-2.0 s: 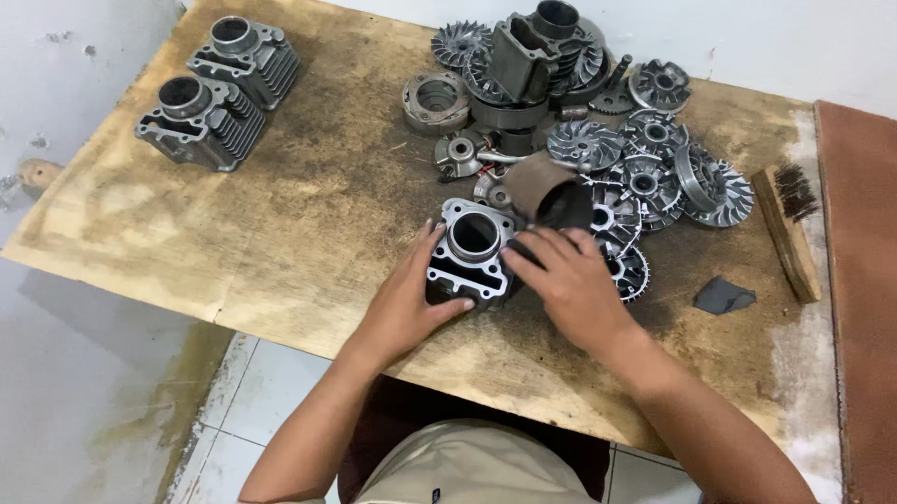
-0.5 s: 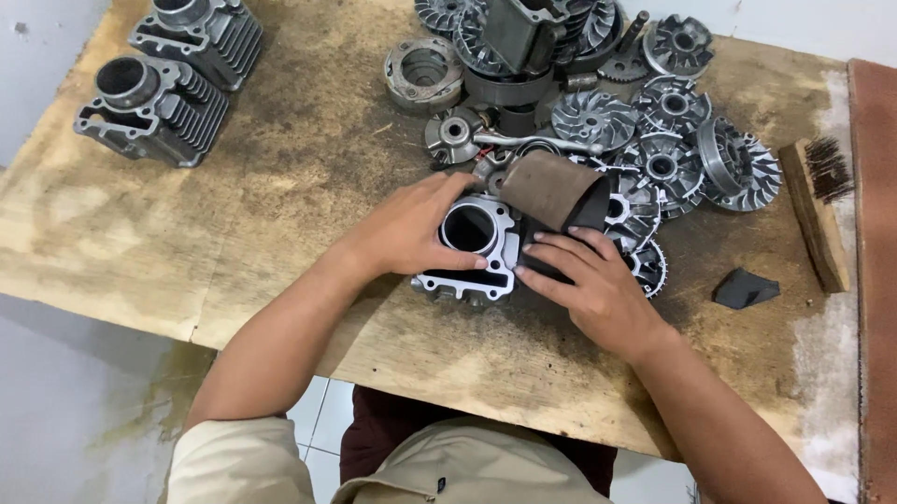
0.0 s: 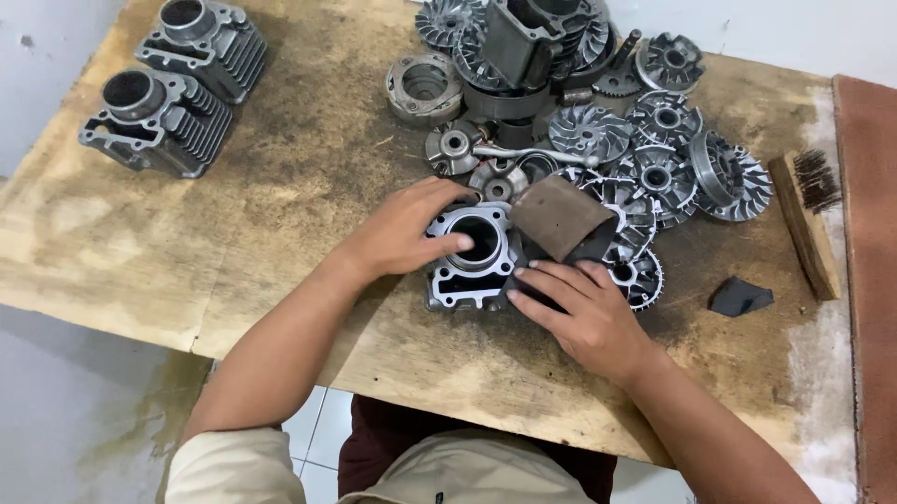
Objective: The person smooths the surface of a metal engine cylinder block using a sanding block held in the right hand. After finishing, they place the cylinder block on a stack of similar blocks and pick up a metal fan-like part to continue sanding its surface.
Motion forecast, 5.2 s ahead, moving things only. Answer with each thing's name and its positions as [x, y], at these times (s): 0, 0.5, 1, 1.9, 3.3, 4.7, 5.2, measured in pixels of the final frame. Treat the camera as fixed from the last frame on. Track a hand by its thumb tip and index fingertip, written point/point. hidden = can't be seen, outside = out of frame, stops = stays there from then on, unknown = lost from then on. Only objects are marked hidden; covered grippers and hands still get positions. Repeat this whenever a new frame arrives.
curled brown and black sandpaper sheet: [559, 237] [552, 230] [544, 242] [552, 268] [580, 201] [563, 192] [562, 197]
left hand: [471, 244]/[470, 198] [470, 235]/[481, 199] [469, 235]/[479, 203] [462, 230]/[474, 201] [461, 320]/[494, 216] [472, 303]/[490, 204] [473, 302]/[489, 208]
right hand: [541, 311]/[506, 291] [524, 296]/[494, 276] [493, 325]/[462, 282] [480, 330]/[466, 272] [567, 277]/[529, 266] [559, 246]/[530, 243] [554, 258]/[527, 257]

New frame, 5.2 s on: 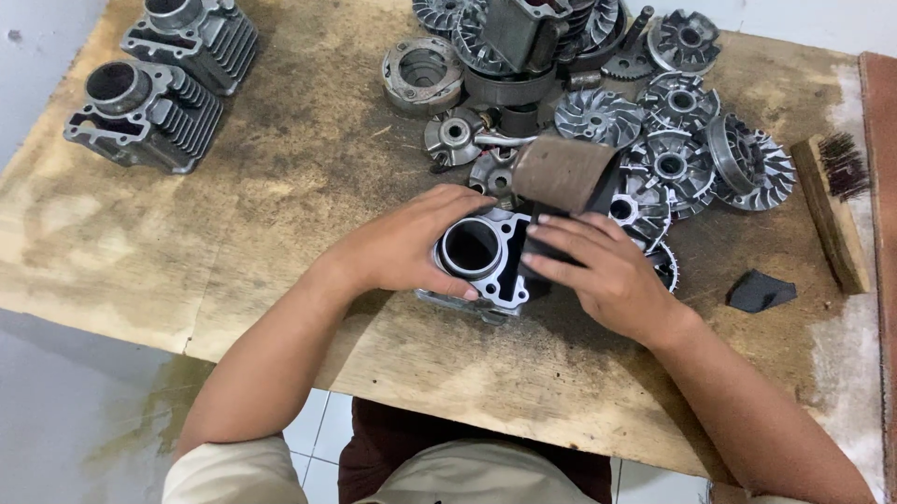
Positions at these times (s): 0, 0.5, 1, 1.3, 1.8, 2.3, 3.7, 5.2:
curled brown and black sandpaper sheet: [563, 195] [551, 227] [554, 224] [546, 230] [546, 219] [537, 226] [551, 242] [604, 219]
left hand: [471, 308]/[486, 207] [471, 305]/[484, 210] [473, 306]/[485, 209] [470, 306]/[483, 210] [473, 304]/[481, 208] [470, 306]/[481, 212] [472, 309]/[472, 162] [480, 294]/[494, 207]
right hand: [556, 259]/[528, 259] [552, 302]/[519, 296] [560, 293]/[511, 283] [539, 311]/[501, 294] [533, 316]/[499, 292] [543, 298]/[494, 293] [556, 318]/[506, 310] [588, 298]/[533, 268]

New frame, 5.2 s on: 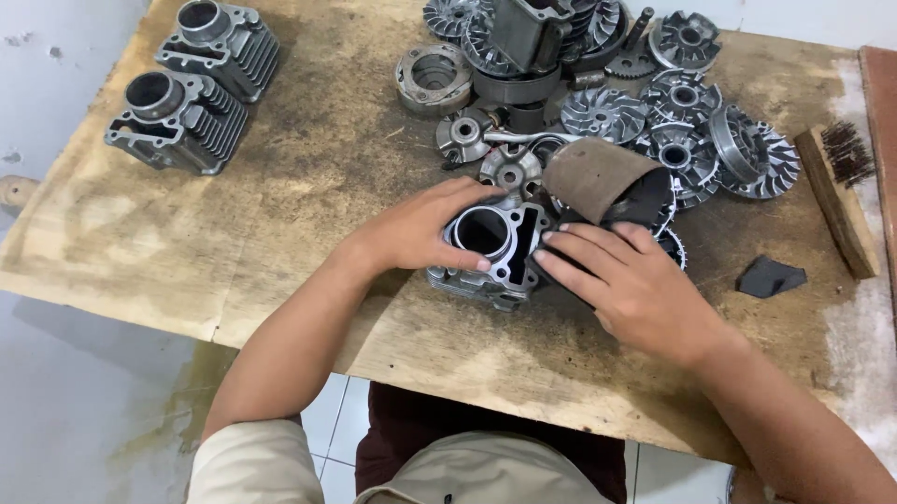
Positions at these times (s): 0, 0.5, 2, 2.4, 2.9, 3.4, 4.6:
finned metal engine cylinder block: [488, 249] [491, 241] [471, 241] [474, 242] [476, 244] [471, 244] [482, 246]
curled brown and black sandpaper sheet: [603, 197] [588, 195] [548, 229] [564, 223] [578, 208] [544, 223] [629, 170]
left hand: [486, 274]/[499, 194] [511, 258]/[471, 189] [445, 302]/[483, 188] stops
right hand: [590, 275]/[536, 246] [565, 269]/[530, 244] [516, 318]/[483, 280] [528, 305]/[498, 269] [549, 299]/[513, 259] [525, 308]/[491, 281] [594, 249]/[552, 228]

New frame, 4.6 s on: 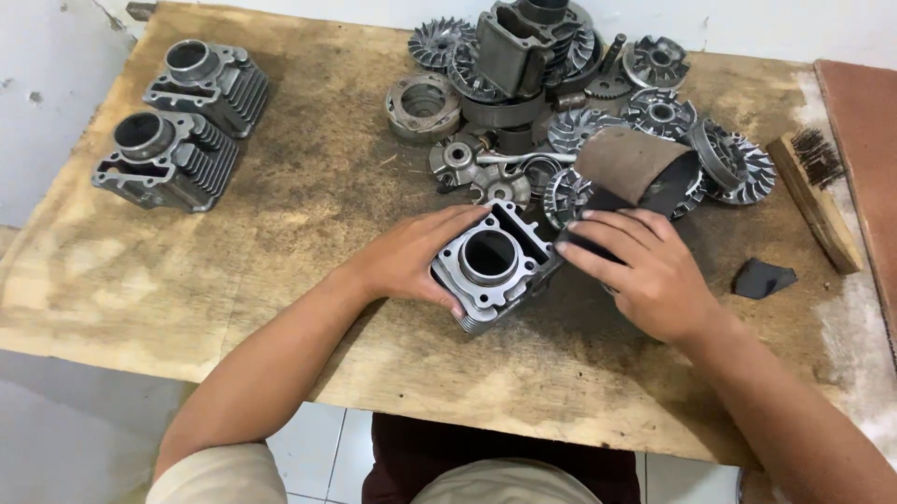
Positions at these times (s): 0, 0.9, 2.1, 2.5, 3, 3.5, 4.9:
curled brown and black sandpaper sheet: [631, 183] [585, 222] [554, 153] [521, 152] [573, 155] [537, 212] [537, 229]
left hand: [461, 322]/[487, 208] [465, 302]/[473, 215] [453, 316]/[476, 212] [451, 313]/[475, 213] [452, 313]/[475, 212] [461, 316]/[477, 215] [460, 320]/[477, 217]
right hand: [602, 262]/[559, 244] [586, 302]/[540, 286] [546, 215]/[501, 205] [525, 217]/[488, 216] [571, 226]/[528, 219] [545, 297]/[501, 285] [541, 327]/[494, 309]

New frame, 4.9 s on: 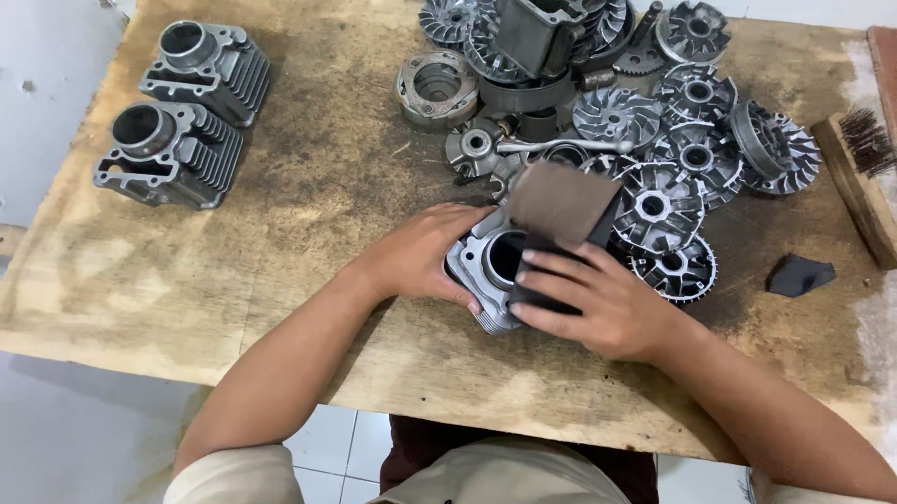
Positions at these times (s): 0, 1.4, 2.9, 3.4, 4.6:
curled brown and black sandpaper sheet: [562, 224] [582, 191] [531, 217] [534, 200] [530, 183]
right hand: [568, 329]/[516, 309] [572, 269]/[522, 260] [532, 302]/[492, 294] [530, 293]/[481, 273] [534, 255]/[491, 250]

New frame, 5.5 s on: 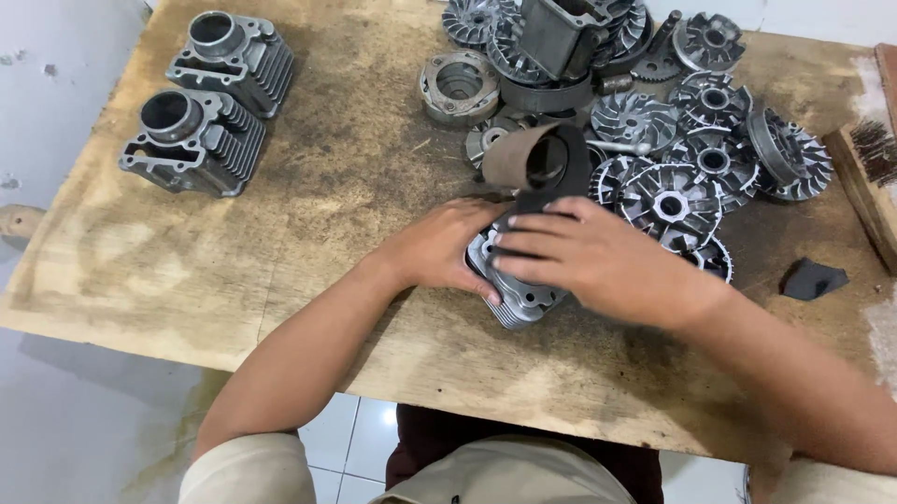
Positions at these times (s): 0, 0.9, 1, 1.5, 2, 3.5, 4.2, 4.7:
curled brown and black sandpaper sheet: [538, 172] [583, 182] [608, 188] [614, 211] [620, 211] [578, 233] [554, 215] [549, 222]
right hand: [557, 259]/[499, 260] [586, 251]/[538, 238] [599, 263]/[548, 241] [594, 286]/[548, 259] [592, 290]/[549, 265] [575, 325]/[527, 303] [555, 309]/[514, 286] [548, 317]/[507, 296]

